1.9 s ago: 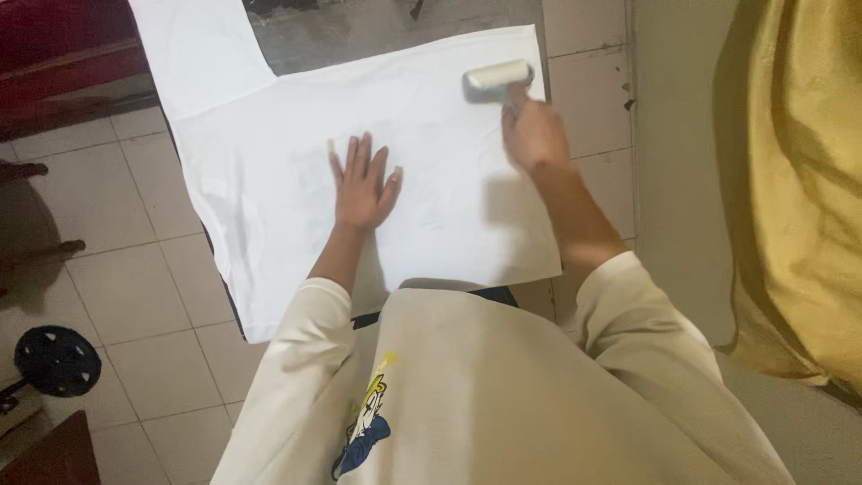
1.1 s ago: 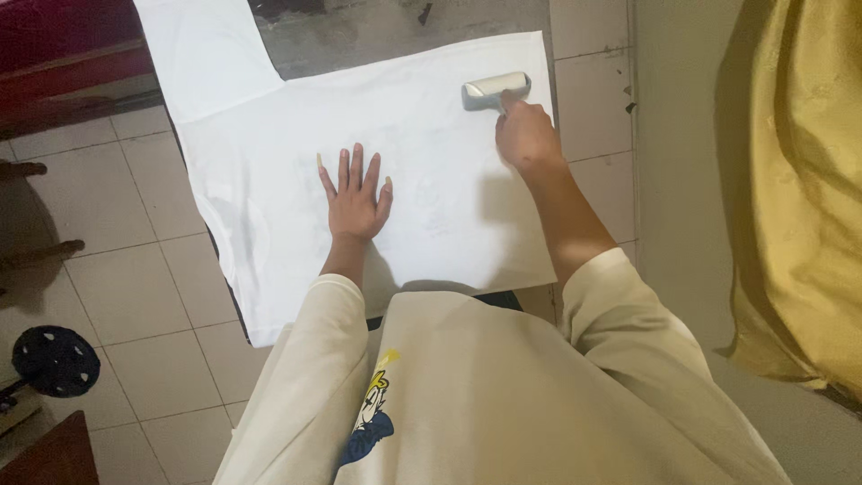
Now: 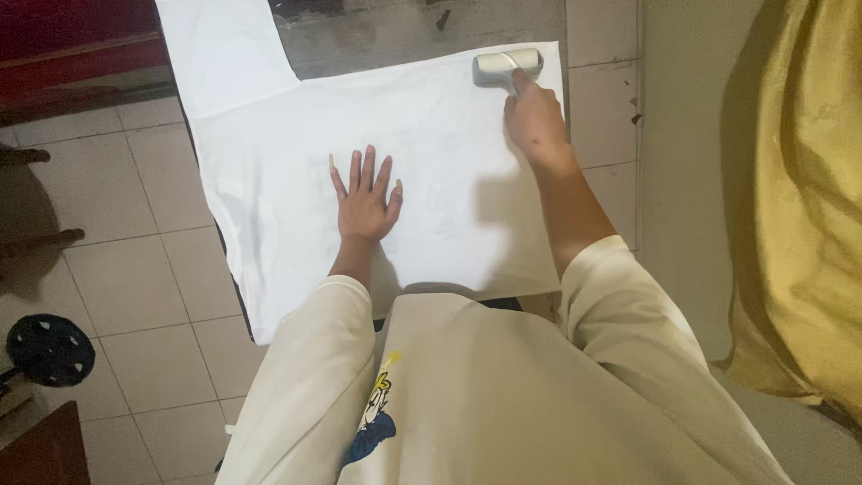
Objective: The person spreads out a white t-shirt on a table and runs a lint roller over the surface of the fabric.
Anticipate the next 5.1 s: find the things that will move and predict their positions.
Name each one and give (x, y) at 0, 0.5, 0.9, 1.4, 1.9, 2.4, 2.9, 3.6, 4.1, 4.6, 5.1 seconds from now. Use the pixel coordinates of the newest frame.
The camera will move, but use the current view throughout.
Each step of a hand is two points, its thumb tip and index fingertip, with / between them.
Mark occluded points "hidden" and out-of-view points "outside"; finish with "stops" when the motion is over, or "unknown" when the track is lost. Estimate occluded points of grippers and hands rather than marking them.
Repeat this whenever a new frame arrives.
white lint roller with grey handle: (509, 66) (510, 79) (509, 91) (509, 84) (475, 104) (470, 81) (463, 48) (464, 61) (466, 85) (471, 93) (434, 101)
left hand: (397, 188)/(389, 159) (397, 184)/(387, 155) (395, 183)/(385, 153) (400, 182)/(385, 151) (374, 184)/(364, 155) (374, 184)/(363, 155) (373, 184)/(363, 157) (371, 185)/(362, 156) (372, 185)/(362, 156) (377, 187)/(363, 159) (359, 193)/(346, 162)
right hand: (512, 97)/(518, 69) (513, 117)/(520, 88) (513, 124)/(519, 94) (511, 124)/(520, 96) (478, 134)/(485, 107) (472, 112)/(478, 86) (466, 90)/(475, 58) (467, 102)/(475, 71) (470, 123)/(479, 91) (472, 125)/(480, 96) (437, 135)/(442, 107)

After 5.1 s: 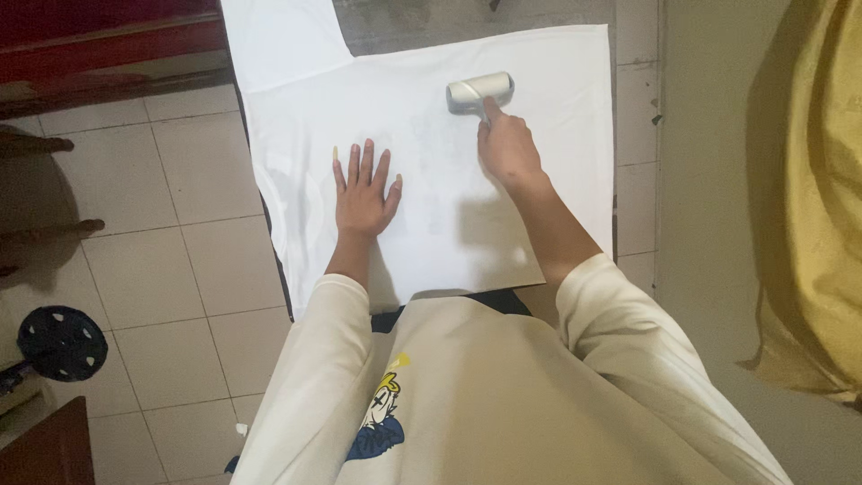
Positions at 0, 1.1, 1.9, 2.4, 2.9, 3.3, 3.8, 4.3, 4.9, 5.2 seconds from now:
white lint roller with grey handle: (482, 92) (475, 45) (478, 84) (479, 85) (444, 106) (436, 88) (436, 72) (431, 56) (435, 83) (439, 87)
right hand: (484, 125)/(489, 99) (479, 84)/(486, 54) (483, 116)/(488, 92) (482, 124)/(488, 94) (452, 134)/(456, 109) (442, 121)/(446, 96) (439, 100)/(445, 76) (433, 91)/(441, 61) (439, 120)/(446, 92) (441, 124)/(449, 95)

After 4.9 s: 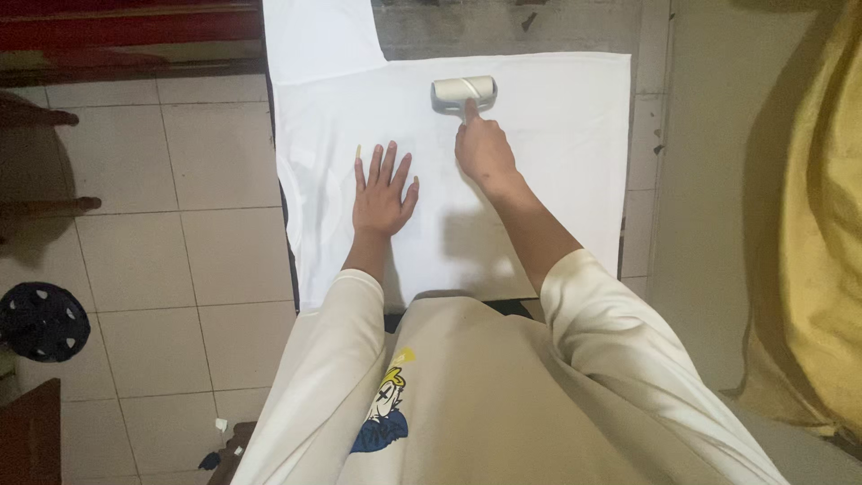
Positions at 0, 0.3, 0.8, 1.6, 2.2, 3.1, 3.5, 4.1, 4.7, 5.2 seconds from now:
white lint roller with grey handle: (465, 93) (468, 98) (474, 104) (442, 76) (439, 56) (446, 89) (443, 84) (425, 98) (419, 82) (413, 59)
left hand: (415, 185)/(407, 155) (421, 187)/(408, 152) (401, 188)/(394, 162) (402, 190)/(395, 161) (403, 191)/(396, 162) (403, 189)/(396, 159) (405, 188)/(396, 160) (399, 183)/(396, 156) (391, 181)/(388, 151) (391, 183)/(388, 151)
right hand: (465, 129)/(473, 103) (467, 133)/(476, 106) (472, 132)/(479, 107) (442, 103)/(448, 84) (436, 96)/(447, 66) (443, 124)/(451, 99) (441, 127)/(450, 97) (426, 134)/(430, 110) (418, 117)/(424, 89) (415, 97)/(421, 71)

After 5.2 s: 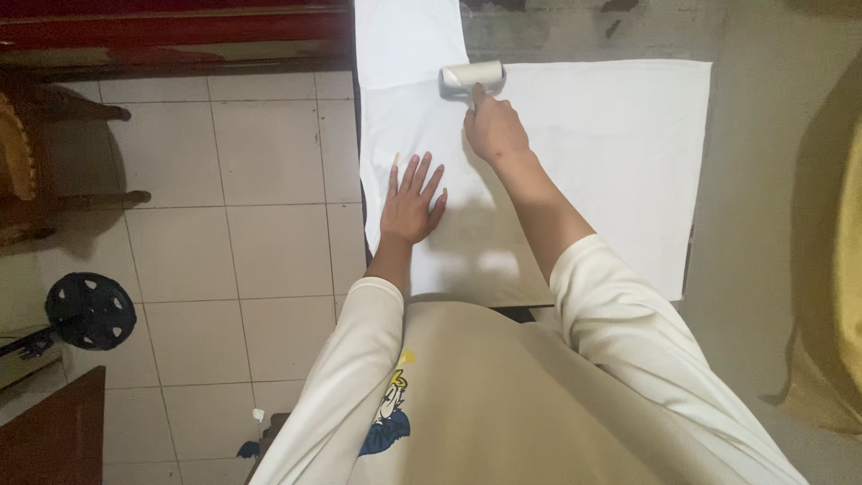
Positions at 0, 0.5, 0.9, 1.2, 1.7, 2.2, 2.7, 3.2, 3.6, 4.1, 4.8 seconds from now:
white lint roller with grey handle: (473, 78) (473, 89) (474, 113) (474, 120) (478, 118) (451, 127) (447, 84) (448, 84) (448, 102) (447, 114) (430, 124)
left hand: (443, 198)/(441, 167) (443, 197)/(441, 167) (442, 197)/(441, 166) (443, 196)/(440, 165) (438, 197)/(433, 167) (430, 195)/(427, 165) (431, 197)/(429, 164) (432, 196)/(429, 164) (432, 195)/(429, 163) (432, 193)/(428, 160) (428, 195)/(424, 168)
right hand: (474, 115)/(479, 89) (474, 123)/(479, 101) (476, 145)/(479, 123) (476, 151)/(479, 133) (476, 155)/(485, 129) (450, 159)/(456, 130) (447, 125)/(452, 96) (446, 115)/(452, 92) (448, 131)/(452, 111) (448, 149)/(454, 124) (433, 155)/(436, 127)

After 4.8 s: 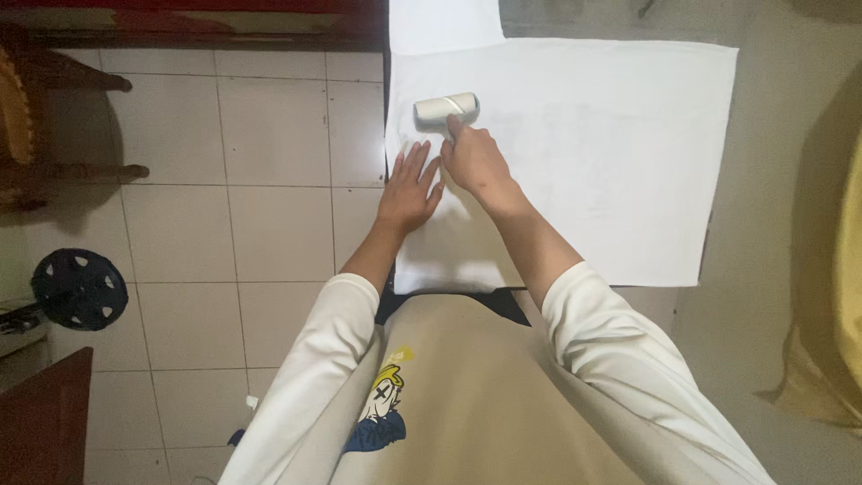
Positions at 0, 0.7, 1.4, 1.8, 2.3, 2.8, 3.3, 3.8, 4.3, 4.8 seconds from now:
white lint roller with grey handle: (447, 110) (443, 66) (443, 82) (444, 104) (443, 106) (418, 84) (415, 65) (412, 62) (419, 88) (441, 87)
right hand: (449, 142)/(453, 115) (443, 104)/(449, 78) (443, 112)/(447, 96) (444, 134)/(448, 118) (442, 138)/(447, 120) (420, 121)/(423, 96) (418, 97)/(420, 74) (414, 98)/(418, 68) (422, 126)/(425, 97) (447, 117)/(448, 92)

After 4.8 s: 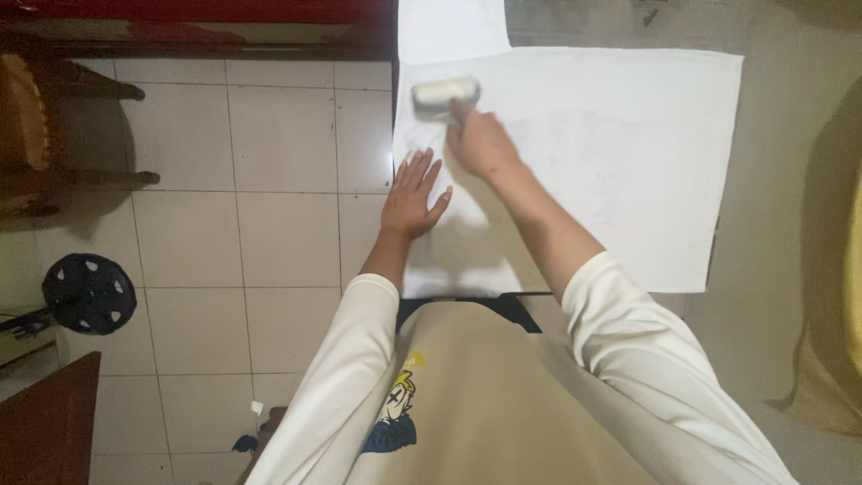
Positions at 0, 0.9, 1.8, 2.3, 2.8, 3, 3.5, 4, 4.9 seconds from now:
white lint roller with grey handle: (447, 96) (500, 46) outside outside outside outside (497, 21) (499, 22) (459, 39)
left hand: (444, 193)/(437, 161) (453, 147)/(445, 111) stops
right hand: (453, 126)/(455, 101) (499, 75)/(502, 53) (492, 27)/outside outside (495, 9)/outside (495, 22)/outside (500, 54)/(503, 39) (500, 69)/(507, 37) (459, 75)/(464, 50)

